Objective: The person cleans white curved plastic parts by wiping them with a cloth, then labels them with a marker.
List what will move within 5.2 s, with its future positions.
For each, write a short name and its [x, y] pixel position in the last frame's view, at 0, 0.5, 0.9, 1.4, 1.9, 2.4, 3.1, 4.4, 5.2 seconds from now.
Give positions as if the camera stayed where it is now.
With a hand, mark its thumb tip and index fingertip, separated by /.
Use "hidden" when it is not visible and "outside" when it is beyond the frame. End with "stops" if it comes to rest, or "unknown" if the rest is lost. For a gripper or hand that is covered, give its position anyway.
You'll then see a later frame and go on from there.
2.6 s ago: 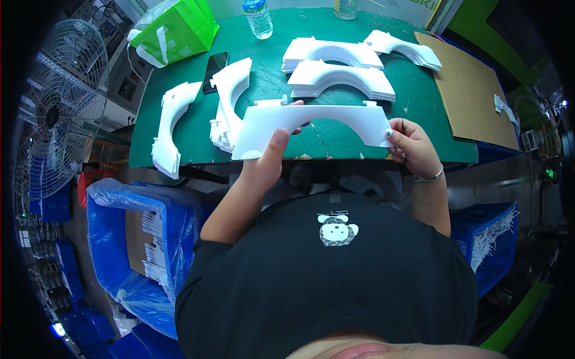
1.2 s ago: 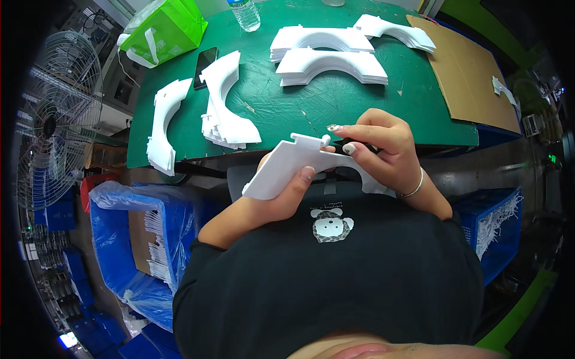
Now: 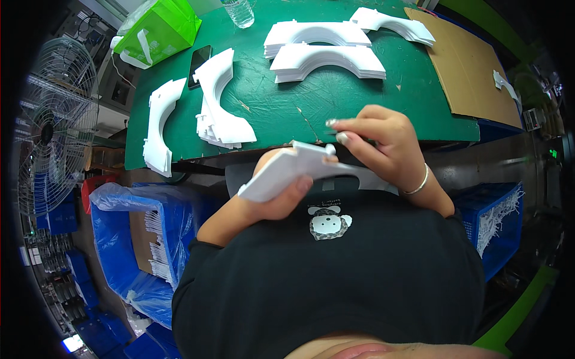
white curved plastic part: [340, 168] [342, 175] [343, 188] [288, 112] [271, 87] [305, 97] [352, 129] [252, 159] [253, 162]
small black hand tool: [338, 133] [348, 155] [369, 142] [391, 129] [335, 125] [332, 159] [339, 189] [358, 94] [355, 99]
left hand: [310, 180]/[330, 162] [314, 183]/[335, 171] [316, 202]/[335, 184] [243, 112]/[263, 97] [289, 104]/[297, 85] [318, 126]/[324, 105] [344, 163]/[350, 132] [255, 141]/[284, 93] [264, 145]/[286, 99]
right hand: [349, 136]/[339, 125] [354, 156]/[337, 155] [341, 146]/[338, 140] [368, 143]/[378, 144] [341, 131]/[330, 132] [325, 176]/[336, 164] [330, 210]/[337, 200] [343, 102]/[340, 112] [345, 104]/[342, 121]

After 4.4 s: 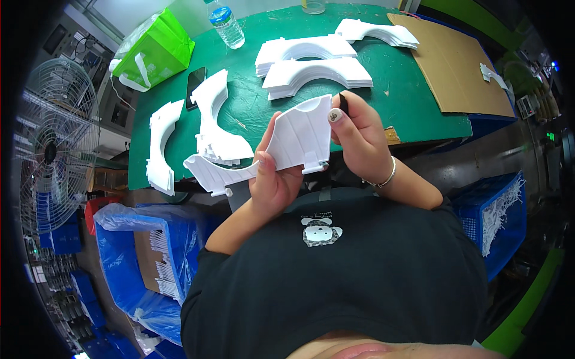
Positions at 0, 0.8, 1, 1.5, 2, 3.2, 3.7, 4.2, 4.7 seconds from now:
white curved plastic part: [250, 171] [254, 172] [262, 183] [280, 190] [272, 191] [280, 145] [293, 145] [299, 157] [299, 166]
small black hand tool: [343, 104] [341, 109] [347, 116] [321, 131] [309, 142] hidden [353, 95] [357, 107] [360, 120]
left hand: [251, 155]/[276, 109] [260, 158]/[278, 115] [290, 158]/[296, 122] [306, 160]/[305, 130] [305, 157]/[305, 130] [271, 138]/[306, 157] [285, 160]/[293, 125] [283, 171]/[298, 136] [277, 178]/[301, 146]
right hand: [329, 112]/[328, 122] [331, 115]/[330, 131] [330, 120]/[334, 127] [309, 139]/[311, 139] [300, 149]/[308, 155] [303, 124]/[321, 127] [338, 102]/[359, 112] [343, 115]/[371, 121] [348, 130]/[366, 131]

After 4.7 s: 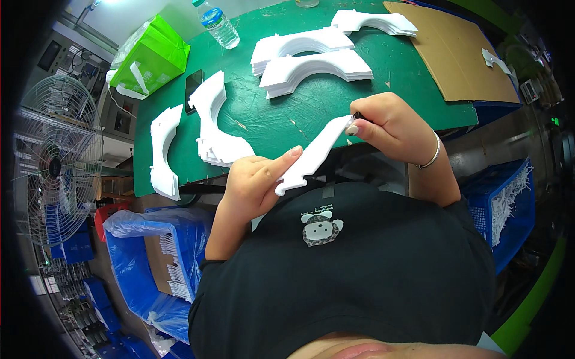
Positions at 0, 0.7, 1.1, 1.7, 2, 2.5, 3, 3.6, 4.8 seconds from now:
white curved plastic part: [296, 169] [250, 169] [206, 119] [209, 115] [210, 113] [208, 121] stops
white curved plastic part: [315, 59] [315, 59] [315, 59] [309, 60] [310, 59] [300, 132] [308, 160] [312, 162] [318, 178]
small black hand tool: [358, 117] [357, 92] [354, 86] [379, 69] [370, 62] [335, 127] [319, 134] [308, 149] [319, 140]
left hand: [278, 180]/[299, 147] [253, 170]/[246, 139] [206, 139]/[217, 128] [212, 133]/[220, 129] [214, 133]/[222, 130] [275, 142]/[283, 123] [277, 167]/[293, 148] [286, 165]/[300, 150] [291, 186]/[307, 170]
right hand: [346, 128]/[366, 127] [351, 99]/[364, 104] [340, 90]/[357, 92] [329, 65]/[324, 52] [324, 59]/[318, 53] [329, 140]/[322, 131] [325, 140]/[304, 123] [319, 147]/[307, 132] [328, 138]/[315, 128]

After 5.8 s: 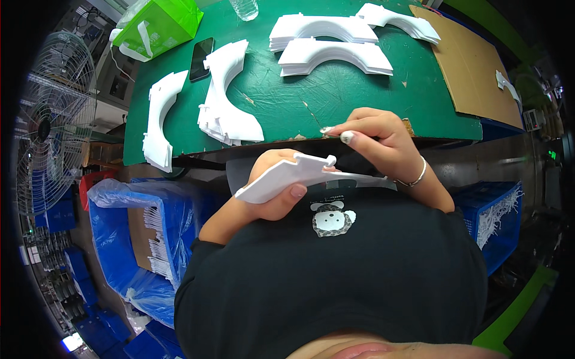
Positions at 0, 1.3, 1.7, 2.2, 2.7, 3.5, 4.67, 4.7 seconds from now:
white curved plastic part: [340, 176] [309, 135] [276, 89] [308, 85] [336, 99] [355, 122] [259, 146] [259, 145]
small black hand tool: [336, 136] [389, 136] [334, 130] [341, 148] [339, 170] [349, 180] [370, 85] [370, 85]
left hand: [311, 199]/[324, 168] [248, 143]/[267, 112] [287, 99]/[304, 95] [316, 99]/[325, 92] [339, 118]/[346, 108] [357, 145]/[362, 130] [266, 136]/[278, 96] [266, 137]/[279, 98]
right hand: [350, 138]/[332, 134] [375, 149]/[378, 147] [335, 137]/[331, 137] [334, 167]/[346, 157] [334, 188]/[341, 178] [357, 188]/[356, 193] [362, 94]/[341, 98] [362, 94]/[341, 99]

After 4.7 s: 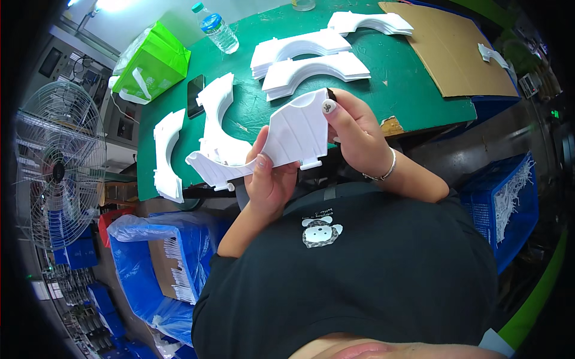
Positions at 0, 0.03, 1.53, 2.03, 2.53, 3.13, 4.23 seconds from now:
white curved plastic part: [250, 168] [250, 167] [269, 184] [276, 190] [254, 144] [283, 147] [291, 167]
small black hand tool: [332, 95] [331, 95] [327, 118] [315, 123] [329, 104] [313, 115] [352, 114]
left hand: [254, 159]/[260, 122] [254, 160]/[261, 123] [298, 151]/[300, 126] [301, 152]/[300, 130] [246, 141]/[272, 142] [270, 137]/[292, 154] [273, 173]/[287, 139]
right hand: [324, 105]/[309, 113] [324, 105]/[309, 114] [314, 122]/[320, 130] [303, 128]/[313, 142] [311, 114]/[333, 123] [298, 118]/[320, 123] [337, 123]/[366, 122]

